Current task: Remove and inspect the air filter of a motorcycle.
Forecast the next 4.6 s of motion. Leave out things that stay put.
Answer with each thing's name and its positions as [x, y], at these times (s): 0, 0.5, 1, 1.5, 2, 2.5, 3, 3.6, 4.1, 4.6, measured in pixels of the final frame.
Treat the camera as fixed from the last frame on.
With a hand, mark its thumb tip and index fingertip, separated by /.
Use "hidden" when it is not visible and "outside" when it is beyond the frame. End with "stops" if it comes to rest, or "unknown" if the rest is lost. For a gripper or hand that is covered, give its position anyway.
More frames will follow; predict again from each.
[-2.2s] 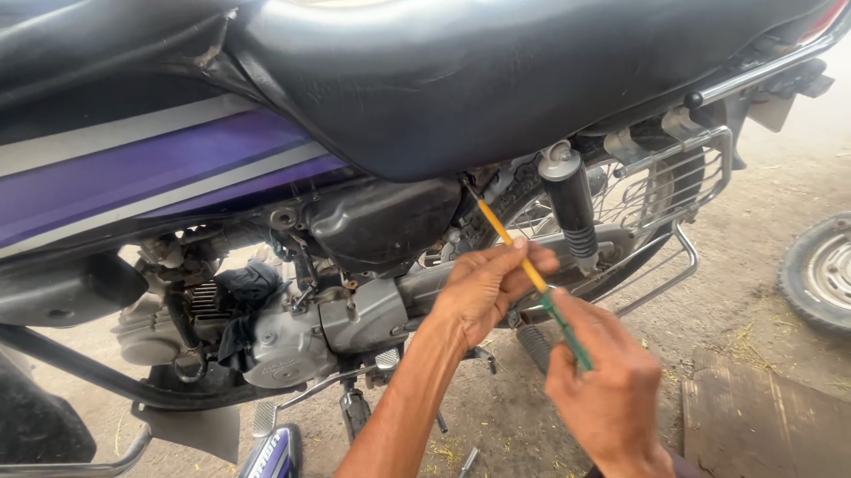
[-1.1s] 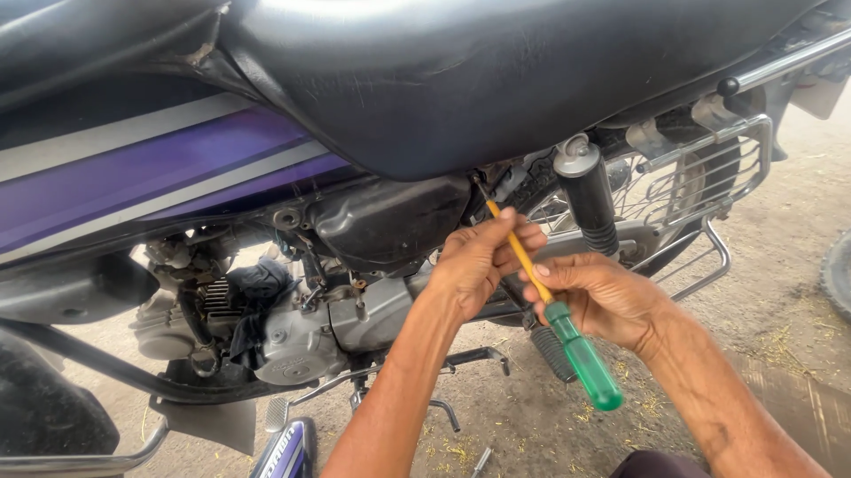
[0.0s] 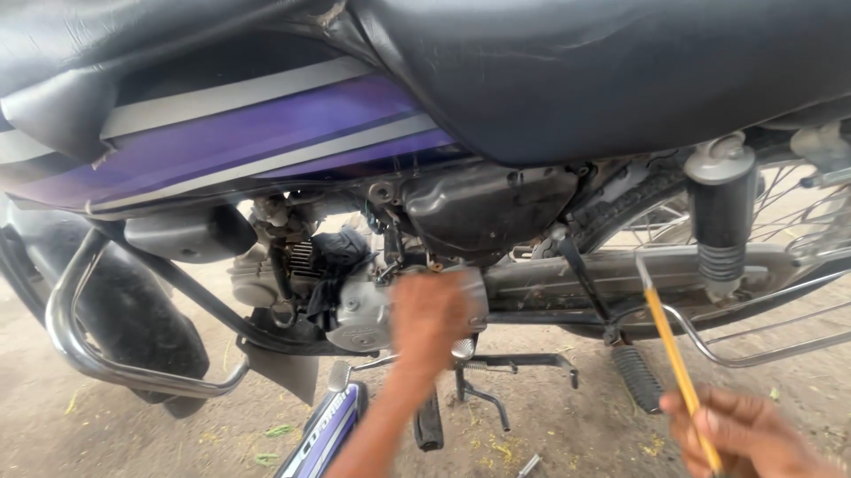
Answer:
screwdriver with green handle and yellow shaft: [691, 396] [613, 440] [512, 337] [519, 323] [518, 327] [516, 301] [497, 305] [508, 319] [512, 311] [524, 308]
left hand: [465, 289]/[464, 270] [372, 272]/[367, 261] [498, 220]/[511, 210] [495, 205]/[506, 201] [495, 207]/[505, 204] [489, 203]/[499, 214] [482, 210]/[499, 213] [488, 210]/[508, 218] [479, 204]/[506, 213] [481, 208]/[504, 223]
right hand: [691, 412]/[666, 404] [614, 456]/[601, 451] [503, 309]/[480, 312] [504, 289]/[482, 297] [509, 290]/[481, 298] [540, 436]/[521, 402] [471, 431]/[495, 424] [507, 276]/[477, 288] [512, 272]/[477, 278] [508, 260]/[467, 272]

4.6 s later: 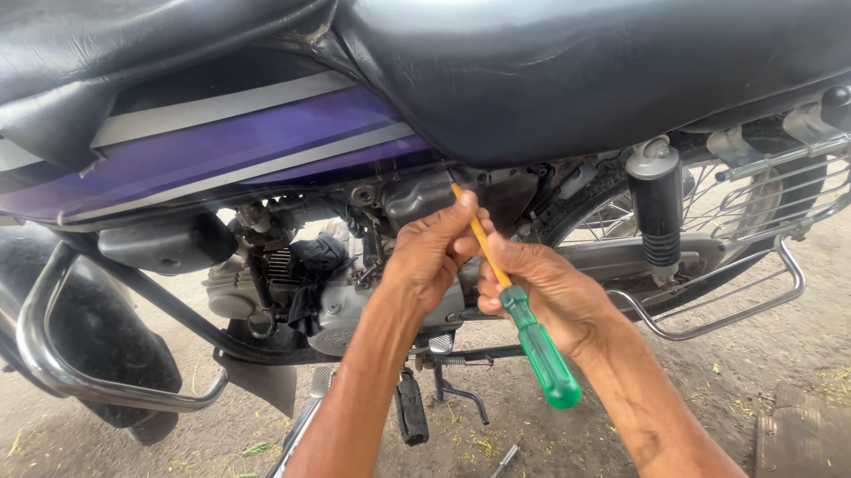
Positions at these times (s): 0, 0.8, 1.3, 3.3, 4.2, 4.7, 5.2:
black plastic air box cover: [459, 199] [459, 199] [459, 199] [459, 199] [438, 225] [449, 271] [532, 454]
left hand: [463, 200]/[483, 214] [471, 197]/[490, 211] [468, 196]/[489, 203] [361, 253]/[357, 253] [418, 224]/[389, 231] [405, 251]/[395, 250] [429, 385]/[415, 369]
right hand: [492, 239]/[457, 254] [504, 241]/[470, 257] [503, 252]/[474, 263] [487, 450]/[491, 444] [465, 228]/[516, 159] [483, 294]/[517, 238] [520, 471]/[519, 444]

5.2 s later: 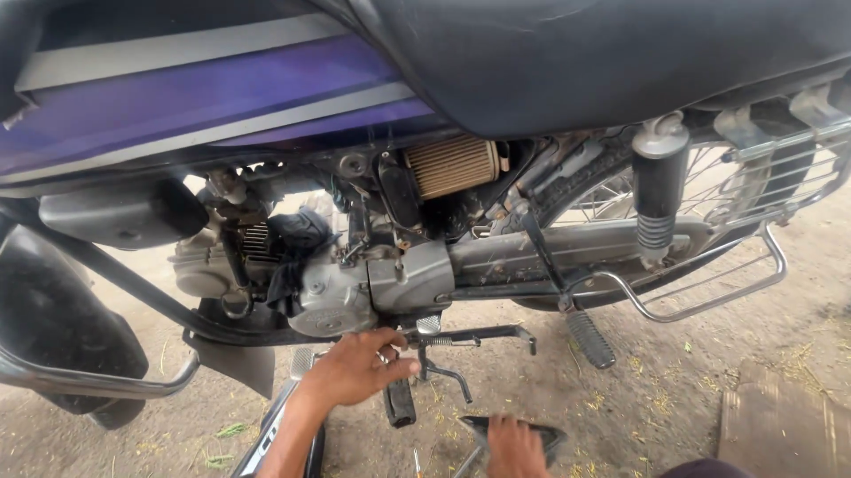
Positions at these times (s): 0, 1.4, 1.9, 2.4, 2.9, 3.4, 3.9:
black plastic air box cover: [516, 436] [477, 404] stops
pleated cylindrical air filter: [452, 166] [449, 168] [458, 282] [385, 323] [394, 328] [406, 337] [485, 378]
perforated metal filter core: [503, 155] [494, 170] [498, 316] [486, 383] [481, 410] [480, 417] hidden
left hand: [418, 369]/[401, 351] [406, 391]/[385, 354] [452, 341]/[437, 323] [401, 333]/[390, 327] [367, 335]/[398, 322] [359, 342]/[407, 326] [459, 392]/[444, 351]
right hand: [500, 451]/[501, 424] [482, 190]/[504, 184] [470, 341]/[480, 352] [513, 425]/[508, 436] [482, 434]/[494, 453] [478, 455]/[494, 464] [503, 368]/[498, 341]

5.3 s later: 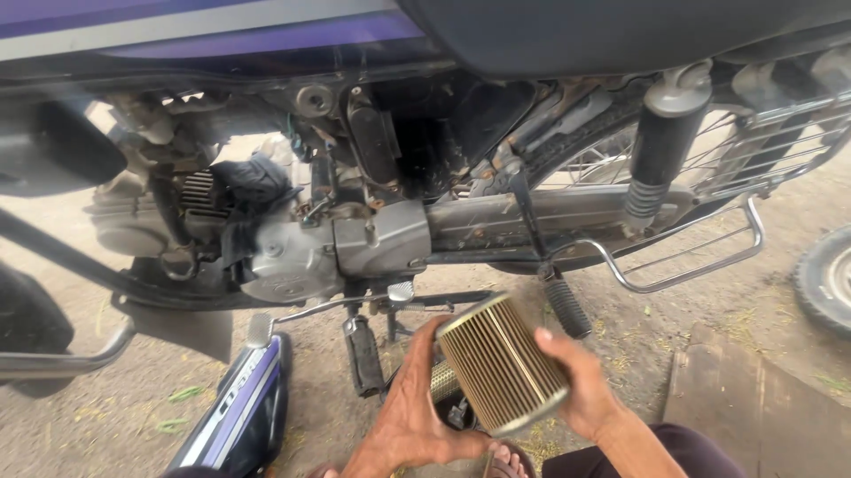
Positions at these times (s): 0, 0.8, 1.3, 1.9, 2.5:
pleated cylindrical air filter: [501, 365] [703, 209] [644, 280] [451, 338] [339, 436]
left hand: [488, 448]/[447, 313] [450, 401]/[411, 308] [453, 395]/[415, 314] [449, 412]/[388, 296] [367, 460]/[367, 449]
right hand: [544, 335]/[505, 344] [638, 260]/[726, 196] [618, 314]/[665, 247] [488, 316]/[464, 327] [448, 379]/[462, 344]

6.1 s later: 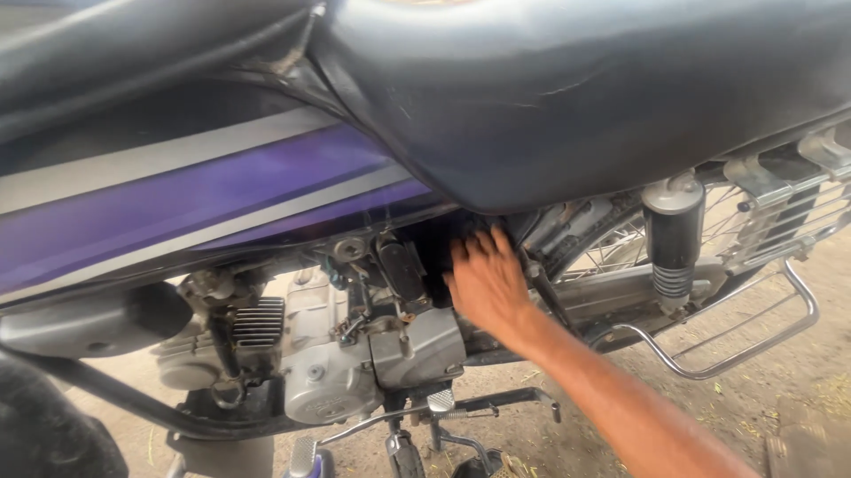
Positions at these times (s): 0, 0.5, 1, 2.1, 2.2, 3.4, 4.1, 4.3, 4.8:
dark cloth rag: [468, 234] [459, 244] [482, 243] [453, 232] [451, 250] [425, 440] outside outside outside
right hand: [458, 271]/[464, 238] [460, 293]/[459, 292] [470, 285]/[479, 245] [446, 266]/[447, 266] [461, 292]/[459, 294] [434, 442]/[424, 420] outside outside outside

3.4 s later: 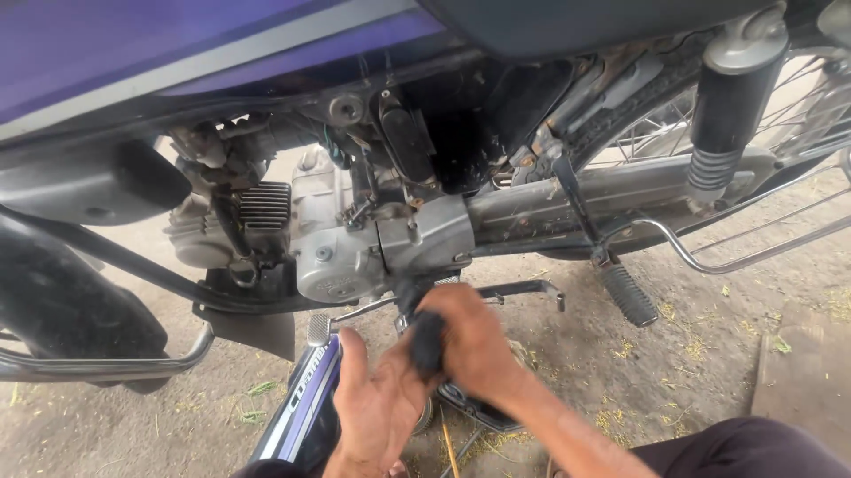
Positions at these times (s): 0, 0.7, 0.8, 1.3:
dark cloth rag: [424, 325] [393, 370] [405, 366] [394, 407]
left hand: [339, 323]/[438, 317] [357, 329]/[391, 349] [355, 336]/[431, 349] [322, 342]/[430, 316]
right hand: [432, 324]/[423, 302] [365, 424]/[383, 413] [389, 414]/[395, 399] [436, 414]/[430, 389]

